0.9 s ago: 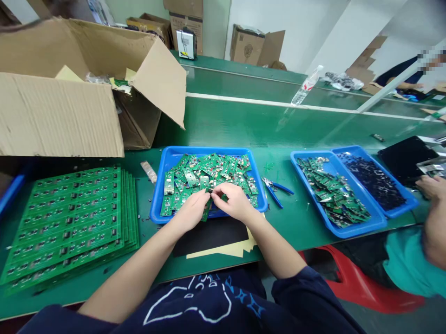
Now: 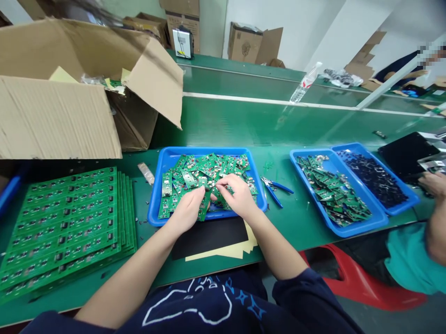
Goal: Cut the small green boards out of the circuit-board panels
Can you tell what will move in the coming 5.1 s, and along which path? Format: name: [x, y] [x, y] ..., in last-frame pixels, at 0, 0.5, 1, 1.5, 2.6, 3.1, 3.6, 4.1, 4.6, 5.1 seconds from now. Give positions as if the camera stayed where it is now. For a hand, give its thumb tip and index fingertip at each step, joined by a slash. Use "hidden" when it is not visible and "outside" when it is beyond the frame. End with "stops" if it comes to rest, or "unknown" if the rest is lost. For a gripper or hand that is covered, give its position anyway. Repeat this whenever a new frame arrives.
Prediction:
small green circuit board: [206, 203] [205, 200] [210, 192] [213, 197] [208, 191] [210, 191] [211, 192] [210, 191] [209, 191] [214, 200]
left hand: [206, 187]/[213, 203] [204, 189]/[211, 203] [210, 198]/[210, 208] [218, 203]/[214, 207] [207, 191]/[205, 183] [212, 197]/[208, 183] [215, 203]/[211, 189] [217, 199]/[212, 191] [215, 198]/[208, 194] [218, 204]/[214, 202]
right hand: [218, 186]/[217, 189] [226, 184]/[226, 172] [216, 188]/[216, 191] [218, 187]/[219, 190] [218, 186]/[214, 185] [216, 193]/[219, 200] [217, 195]/[219, 202] [213, 192]/[217, 190] [214, 192]/[216, 194] [220, 189]/[220, 190]

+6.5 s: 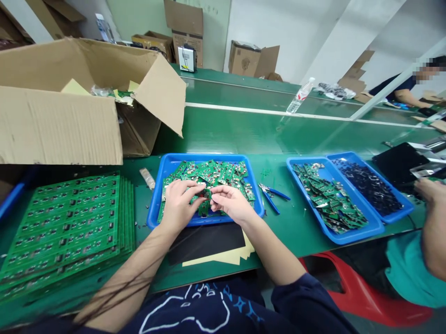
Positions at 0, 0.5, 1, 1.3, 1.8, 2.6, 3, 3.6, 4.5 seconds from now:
small green circuit board: [206, 198] [207, 198] [211, 195] [209, 198] [214, 204] [343, 186] hidden hidden hidden
left hand: [205, 196]/[205, 189] [207, 199]/[206, 188] [213, 201]/[211, 191] [211, 198]/[209, 199] [220, 206]/[218, 205] [221, 199]/[221, 195] [222, 202]/[220, 197] [202, 254]/[204, 244] [182, 273]/[186, 252]
right hand: [213, 197]/[211, 193] [212, 196]/[214, 196] [213, 197]/[215, 196] [220, 193]/[223, 169] [220, 195]/[216, 173] [337, 190]/[353, 179] [330, 187]/[334, 180] [267, 210]/[264, 207] [266, 212]/[269, 208]

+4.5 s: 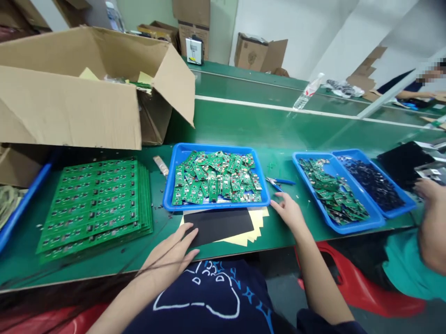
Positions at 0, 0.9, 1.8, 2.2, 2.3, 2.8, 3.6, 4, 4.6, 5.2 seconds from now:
small green circuit board: hidden hidden hidden hidden hidden [187, 180] [229, 156] [222, 163] [225, 163] [225, 165]
long black tape strip: hidden hidden [353, 210] [293, 192] [288, 189] [233, 149] [232, 136] [227, 145] [230, 146] [231, 147]
black adhesive sheet: [218, 225] [218, 231] [215, 239] [209, 226] stops
left hand: [194, 248]/[197, 232] [188, 257]/[197, 236] [198, 252]/[202, 235] [205, 218]/[199, 212] [203, 206]/[195, 202] [195, 183]/[187, 176] [226, 144]/[223, 155] [226, 146]/[223, 161] [228, 149]/[234, 151] [230, 150]/[234, 156]
right hand: [271, 200]/[274, 197] [192, 227]/[187, 226] [369, 198]/[373, 196] [300, 179]/[307, 172] [292, 175]/[297, 168] [232, 155]/[229, 132] [243, 141]/[229, 130] [234, 153]/[228, 151] [236, 153]/[229, 135] [238, 153]/[229, 136]

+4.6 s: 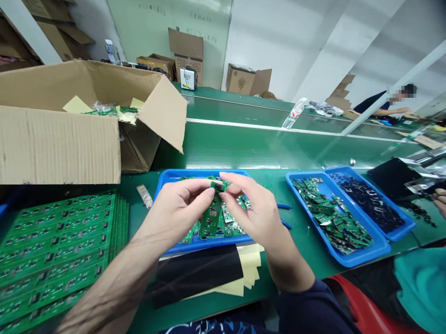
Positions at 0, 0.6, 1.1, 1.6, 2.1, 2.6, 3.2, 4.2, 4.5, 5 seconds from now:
small green circuit board: [213, 210] [214, 211] [213, 207] [213, 206] [215, 203] [225, 192] [219, 189] [215, 185] [216, 189] [219, 188]
long black tape strip: [218, 188] [220, 188] [223, 186] [223, 185] [224, 185] [228, 187] [229, 174] [245, 215] [242, 217] [229, 209]
left hand: [216, 192]/[224, 191] [219, 193]/[224, 196] [221, 185]/[221, 196] [219, 185]/[218, 194] [218, 185]/[216, 197] [227, 196]/[231, 192] [225, 196]/[222, 183] [214, 192]/[217, 177] [219, 195]/[217, 181] [223, 197]/[222, 186]
right hand: [226, 196]/[216, 178] [228, 195]/[217, 177] [232, 193]/[222, 176] [233, 191]/[221, 182] [240, 182]/[228, 178] [234, 185]/[234, 190] [229, 189]/[229, 190] [224, 192]/[216, 178] [221, 195]/[213, 182] [224, 192]/[222, 177]

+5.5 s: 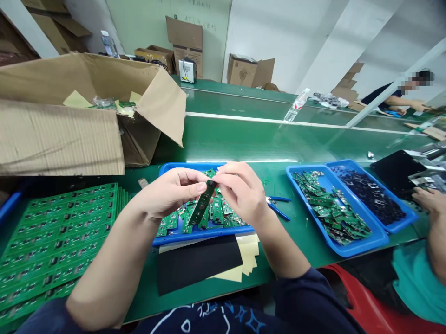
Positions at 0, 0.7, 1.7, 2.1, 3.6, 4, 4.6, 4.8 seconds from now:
small green circuit board: [202, 203] [210, 179] [212, 175] [210, 176] [217, 182] [226, 200] [344, 202] hidden
long black tape strip: [213, 185] [222, 173] [229, 192] [231, 194] [263, 131] [261, 158] hidden hidden
black adhesive sheet: [199, 263] [199, 263] [199, 263] [200, 269] [203, 273] [205, 273] [219, 264] [204, 258]
left hand: [211, 186]/[214, 189] [209, 183]/[214, 176] [208, 181]/[212, 172] [207, 181]/[210, 174] [215, 169]/[218, 180] [228, 188]/[227, 201] [224, 283]/[230, 268] [211, 286]/[222, 265]
right hand: [225, 182]/[211, 184] [270, 173]/[260, 153] [217, 179]/[221, 183] [218, 182]/[222, 187] [229, 173]/[253, 132] [232, 190]/[271, 154] [334, 197]/[374, 185] [344, 201]/[378, 187]

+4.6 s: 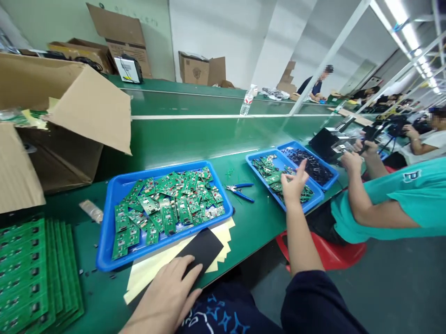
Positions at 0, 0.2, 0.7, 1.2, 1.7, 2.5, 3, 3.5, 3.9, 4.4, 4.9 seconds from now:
small green circuit board: hidden hidden [203, 196] [181, 209] [167, 215] [153, 221] [146, 219] [149, 222] [151, 223] [162, 226] [167, 238]
long black tape strip: hidden hidden hidden [202, 168] [192, 178] hidden hidden hidden hidden [175, 215] [183, 223]
black adhesive sheet: [187, 266] [175, 268] [168, 268] stops
left hand: [197, 283]/[202, 266] [188, 292]/[196, 267] [197, 258]/[204, 251] [179, 224]/[175, 216] [159, 226]/[166, 220] [151, 215]/[141, 221] [160, 219]/[157, 213] [163, 223]/[161, 221] [167, 224]/[161, 229] [165, 217]/[166, 228] [170, 226]/[175, 237]
right hand: [282, 176]/[304, 160] [291, 178]/[309, 161] [200, 191]/[204, 164] [190, 195]/[213, 164] [183, 210]/[206, 175] [192, 202]/[193, 184] [180, 224]/[177, 193] [177, 245]/[162, 220] [180, 217]/[174, 203] [176, 221]/[178, 227] [175, 227]/[179, 235]

